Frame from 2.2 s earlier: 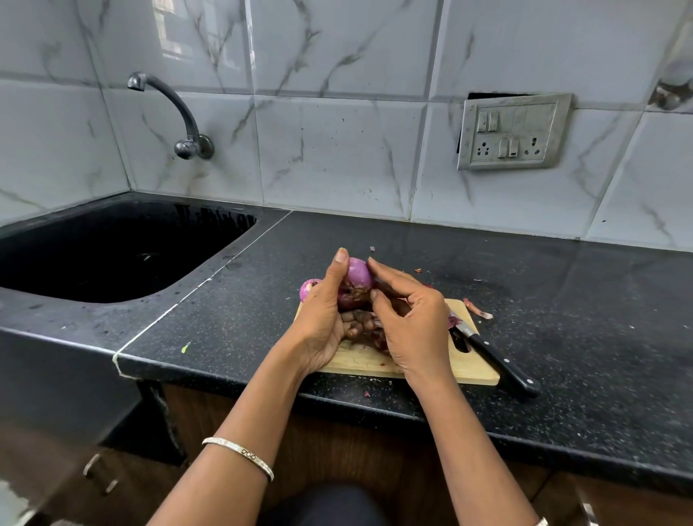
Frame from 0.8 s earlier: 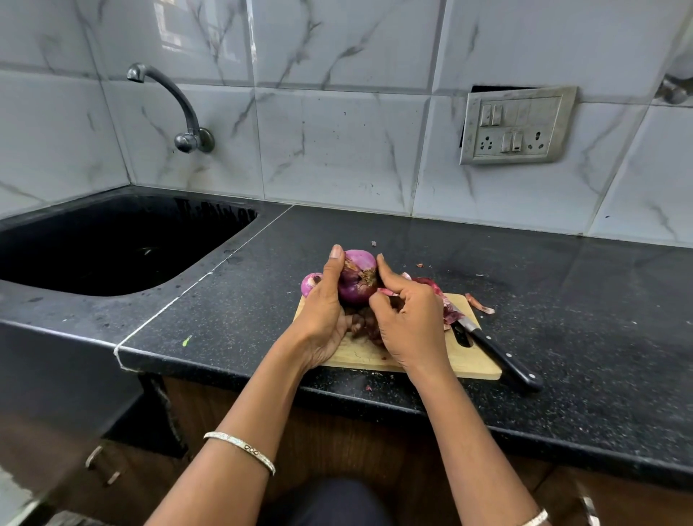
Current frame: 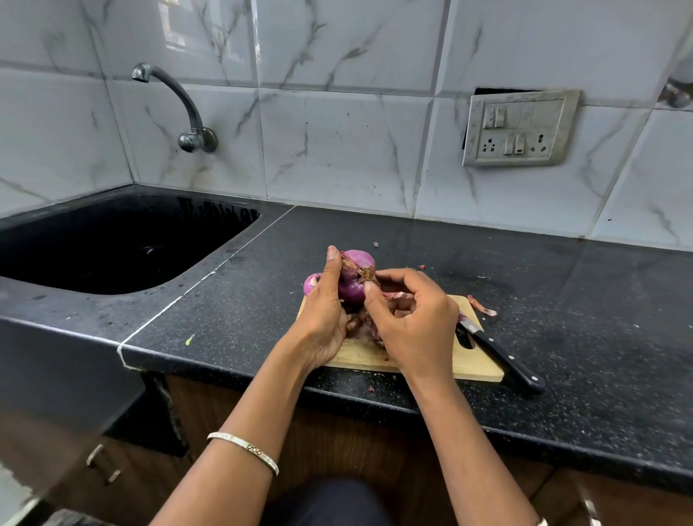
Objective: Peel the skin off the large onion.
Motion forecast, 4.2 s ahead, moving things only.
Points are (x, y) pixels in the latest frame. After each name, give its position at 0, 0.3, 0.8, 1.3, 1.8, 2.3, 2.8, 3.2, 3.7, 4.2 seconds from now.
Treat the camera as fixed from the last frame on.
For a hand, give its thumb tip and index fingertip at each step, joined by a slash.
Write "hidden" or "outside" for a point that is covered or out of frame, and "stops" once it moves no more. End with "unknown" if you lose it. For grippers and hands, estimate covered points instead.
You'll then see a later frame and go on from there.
left hand: (336, 246)/(382, 274) (346, 246)/(376, 275) (345, 247)/(381, 282) (349, 250)/(385, 280) (345, 251)/(377, 280) (349, 252)/(379, 273) (349, 251)/(374, 275) (342, 250)/(373, 275) (352, 251)/(380, 276) (350, 250)/(378, 277)
right hand: (369, 284)/(376, 274) (375, 284)/(375, 283) (378, 280)/(380, 276) (372, 284)/(378, 282) (367, 293)/(367, 295) (366, 276)/(382, 268) (375, 280)/(378, 283) (380, 279)/(388, 268) (369, 278)/(374, 280) (367, 282)/(387, 256)

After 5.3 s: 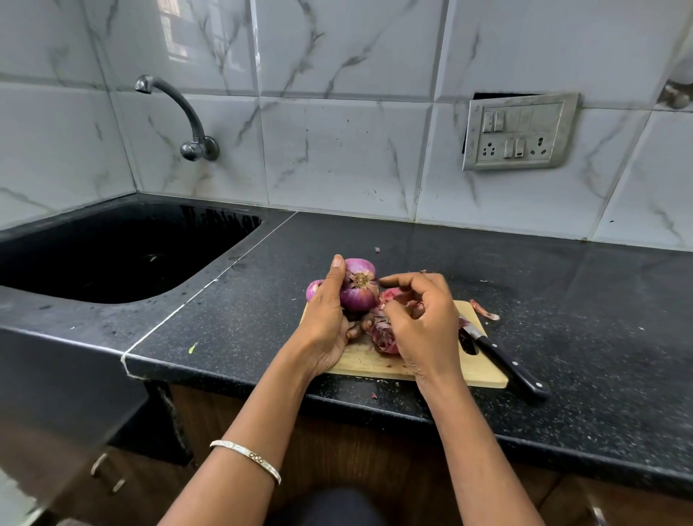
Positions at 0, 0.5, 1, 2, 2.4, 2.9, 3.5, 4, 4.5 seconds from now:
left hand: (344, 255)/(373, 279) (346, 257)/(377, 286) (345, 257)/(381, 285) (348, 259)/(381, 286) (339, 257)/(370, 281) (329, 253)/(356, 284) (326, 258)/(369, 290) (327, 258)/(373, 291) (335, 257)/(358, 270)
right hand: (387, 301)/(382, 282) (368, 294)/(373, 292) (371, 291)/(376, 289) (377, 294)/(376, 294) (384, 294)/(381, 295) (361, 300)/(372, 287) (369, 299)/(374, 295) (368, 300)/(370, 299) (389, 293)/(394, 279)

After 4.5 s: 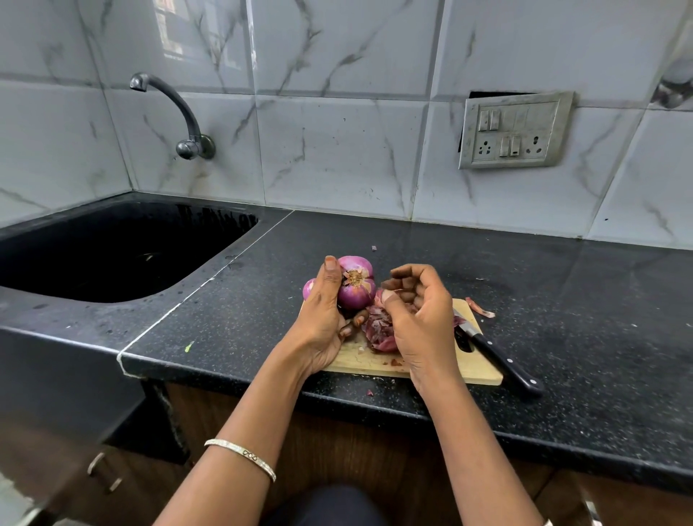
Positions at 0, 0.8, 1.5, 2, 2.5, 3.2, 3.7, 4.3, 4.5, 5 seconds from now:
black-handled knife: (487, 348) (487, 348) (487, 348) (487, 348) (487, 348) (487, 348) (487, 348) (487, 348) (487, 348) (470, 313)
left hand: (331, 255)/(355, 269) (344, 263)/(358, 272) (350, 267)/(366, 268) (337, 260)/(363, 273) (355, 253)/(362, 269) (360, 269)/(357, 270) (358, 260)/(356, 267) (360, 267)/(357, 271) (358, 260)/(356, 268) (343, 251)/(365, 269)
right hand: (385, 291)/(390, 277) (374, 291)/(376, 291) (381, 292)/(378, 294) (385, 285)/(383, 284) (373, 282)/(377, 270) (375, 289)/(376, 295) (384, 285)/(383, 272) (374, 287)/(377, 295) (388, 288)/(386, 286) (454, 305)/(470, 298)

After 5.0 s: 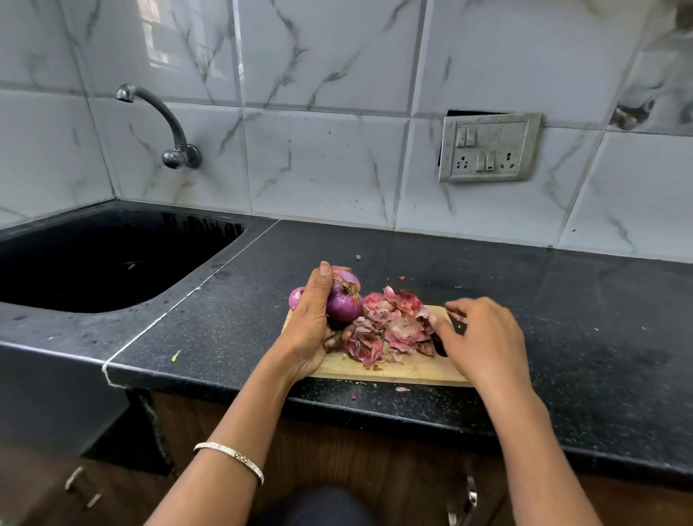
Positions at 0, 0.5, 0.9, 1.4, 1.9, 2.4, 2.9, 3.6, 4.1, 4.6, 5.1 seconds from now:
large purple onion: (343, 297) (339, 298) (334, 300) (318, 296) (316, 296) (315, 297) (316, 296) (329, 306) (332, 311) (341, 308) (303, 315)
black-handled knife: (446, 319) (461, 328) (417, 311) (383, 325) (374, 304) (356, 334) (359, 329) (361, 303) (366, 311) (382, 324) (382, 341)
left hand: (327, 261)/(349, 278) (323, 261)/(348, 284) (318, 260)/(355, 290) (303, 265)/(343, 283) (305, 265)/(343, 284) (307, 266)/(340, 302) (305, 265)/(342, 301) (318, 266)/(345, 293) (324, 278)/(346, 296) (331, 267)/(367, 291) (331, 335)/(313, 297)
right hand: (432, 312)/(447, 305) (456, 332)/(466, 323) (393, 296)/(398, 273) (354, 306)/(360, 265) (364, 285)/(351, 271) (339, 299)/(336, 254) (345, 295)/(340, 251) (352, 294)/(337, 250) (357, 302)/(337, 261) (377, 304)/(360, 267) (381, 322)/(372, 308)

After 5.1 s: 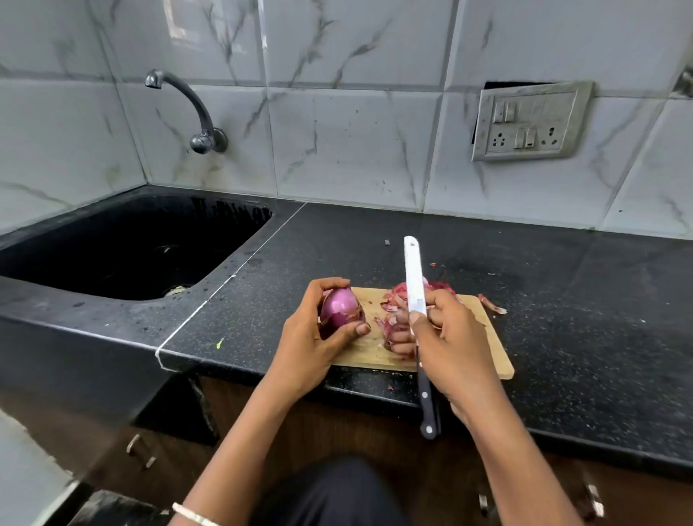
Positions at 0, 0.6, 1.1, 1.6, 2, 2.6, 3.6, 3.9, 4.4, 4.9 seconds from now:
large purple onion: (340, 308) (334, 325) (334, 325) (331, 327) stops
black-handled knife: (420, 336) (378, 364) (375, 364) (362, 354) (362, 366) (358, 368) (355, 384) (350, 370) (349, 368) (347, 379)
left hand: (368, 329)/(349, 290) (359, 354)/(343, 297) (355, 354)/(339, 291) (345, 352)/(336, 301) (348, 350)/(334, 300) (350, 349)/(336, 301) (348, 348)/(336, 298) stops
right hand: (417, 316)/(407, 301) (373, 330)/(364, 288) (370, 337)/(366, 293) (359, 329)/(359, 288) (359, 337)/(359, 295) (355, 340)/(354, 298) (351, 351)/(353, 307) (349, 341)/(350, 299) (349, 339)/(349, 295) (345, 345)/(347, 304)

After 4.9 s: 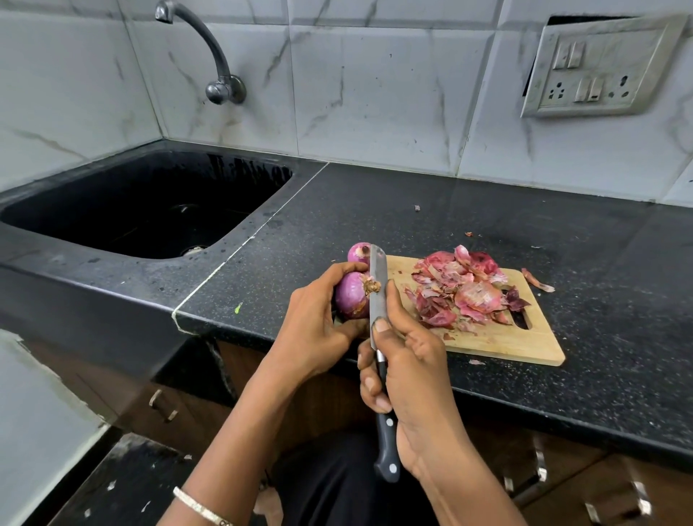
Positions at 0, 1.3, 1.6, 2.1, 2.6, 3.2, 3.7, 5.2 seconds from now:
large purple onion: (353, 295) (362, 290) (364, 290) (384, 276) (400, 257) (398, 267) (402, 273) (408, 288)
black-handled knife: (381, 358) (403, 334) (440, 312) (542, 308) (552, 327) stops
left hand: (373, 319)/(365, 264) (381, 318)/(350, 273) (377, 318)/(349, 274) (388, 273)/(382, 247) (395, 240)/(404, 225) (386, 246)/(401, 224) (417, 272)/(403, 250) (429, 299)/(421, 256)
right hand: (375, 318)/(380, 272) (390, 318)/(391, 306) (428, 299)/(430, 291) (527, 287)/(524, 293) (428, 244)/(433, 222) (418, 252)/(418, 240) (416, 253)/(413, 243) (429, 261)/(430, 272)

